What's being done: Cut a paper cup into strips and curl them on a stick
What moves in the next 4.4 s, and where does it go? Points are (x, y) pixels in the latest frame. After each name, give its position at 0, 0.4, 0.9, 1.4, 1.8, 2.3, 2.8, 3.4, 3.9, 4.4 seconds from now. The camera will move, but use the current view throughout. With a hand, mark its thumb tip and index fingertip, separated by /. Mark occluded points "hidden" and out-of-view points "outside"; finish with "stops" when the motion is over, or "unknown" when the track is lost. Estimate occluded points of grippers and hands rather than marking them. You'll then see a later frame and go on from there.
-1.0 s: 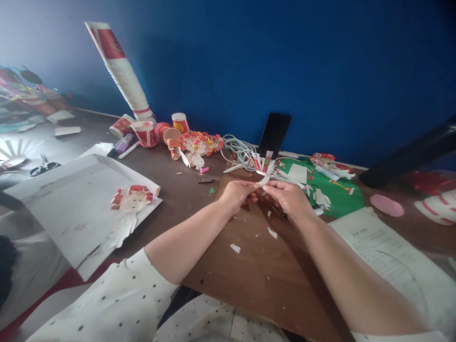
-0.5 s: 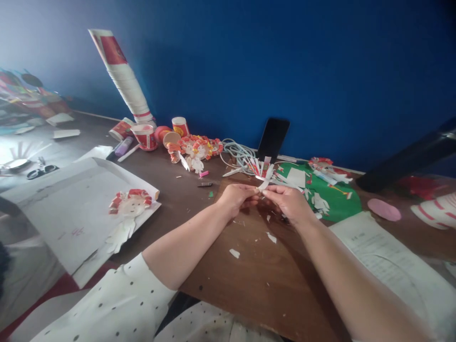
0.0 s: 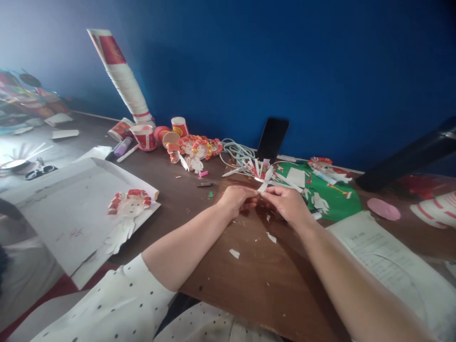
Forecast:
thin wooden stick: (256, 193) (247, 179) (244, 181) (240, 180) (239, 180) (239, 182) (238, 182) (249, 180) stops
right hand: (261, 193)/(260, 196) (263, 195)/(262, 196) (262, 197)/(261, 199) (265, 194)/(266, 196) (265, 195)/(266, 199) (261, 197)/(264, 204) (261, 203)/(263, 205) (265, 195)/(266, 197) (262, 194)/(262, 197) (259, 194)/(262, 195)

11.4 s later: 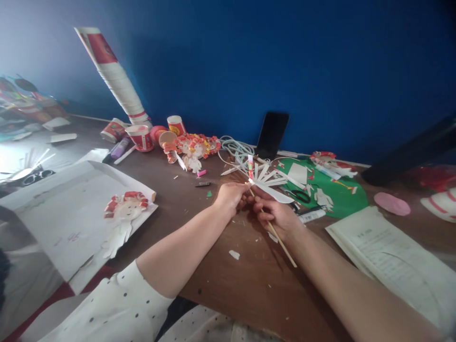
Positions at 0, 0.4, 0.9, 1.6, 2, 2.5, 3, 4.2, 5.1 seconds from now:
thin wooden stick: (273, 228) (275, 225) (275, 227) (270, 227) (270, 226) (267, 226) (267, 228) (260, 227) (268, 222)
right hand: (255, 201)/(251, 185) (260, 201)/(257, 185) (260, 196)/(262, 188) (254, 200)/(254, 190) (255, 200)/(254, 191) (252, 201)/(254, 191) (252, 201)/(251, 190) (248, 202)/(249, 197) (252, 201)/(249, 194)

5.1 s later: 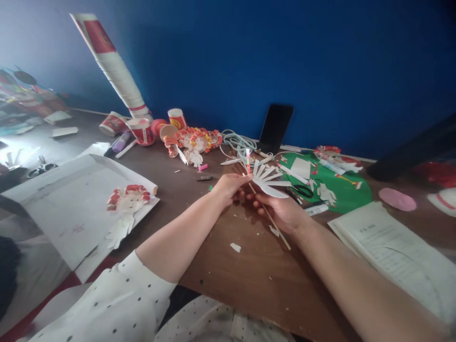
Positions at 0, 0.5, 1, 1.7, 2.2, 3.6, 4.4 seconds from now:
paper cup piece cut into fanned strips: (261, 180) (260, 180) (258, 176) (256, 170) (276, 166) (269, 175) (271, 176)
thin wooden stick: (269, 216) (283, 223) (317, 249) (280, 203) (303, 192) (276, 217) (273, 220)
right hand: (254, 196)/(251, 188) (260, 209)/(259, 205) (291, 231)/(284, 229) (267, 182)/(264, 173) (285, 174)/(281, 170) (257, 195)/(254, 190) (255, 195)/(253, 193)

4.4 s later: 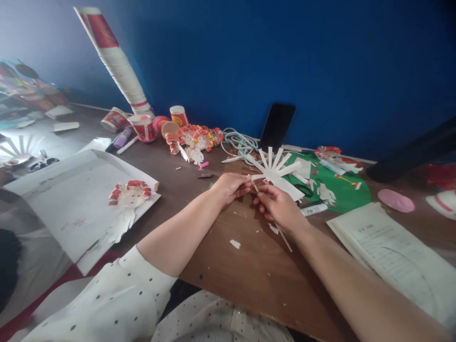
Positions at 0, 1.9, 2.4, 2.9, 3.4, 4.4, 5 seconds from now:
paper cup piece cut into fanned strips: (272, 175) (275, 166) (259, 159) (261, 160) (265, 162) (264, 165) (262, 165)
thin wooden stick: (273, 218) (270, 213) (262, 192) stops
right hand: (256, 193)/(254, 191) (253, 177)/(251, 175) (246, 173)/(245, 173) (247, 173)/(247, 174) (254, 174)/(255, 173) (253, 182)/(253, 182) (253, 183)/(251, 184)

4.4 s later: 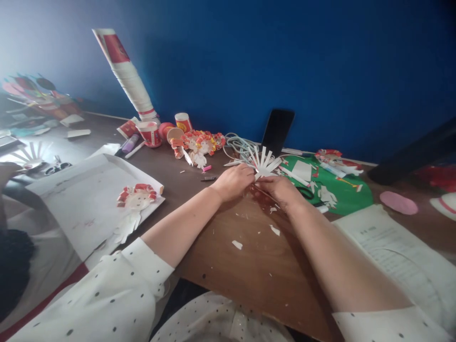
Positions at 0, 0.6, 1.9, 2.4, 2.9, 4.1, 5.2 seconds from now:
thin wooden stick: (267, 195) (266, 193) (270, 190) (261, 185) (256, 183) (269, 212) (266, 214)
left hand: (253, 184)/(251, 184) (252, 185)/(250, 188) (257, 176)/(259, 176) (256, 174)/(257, 175) (256, 176)/(255, 177) (253, 173)/(250, 176) (254, 171)/(249, 177)
right hand: (254, 184)/(254, 184) (254, 185)/(253, 187) (260, 177)/(258, 178) (259, 178)/(255, 174) (256, 181)/(252, 175) (253, 186)/(251, 177) (250, 186)/(247, 181)

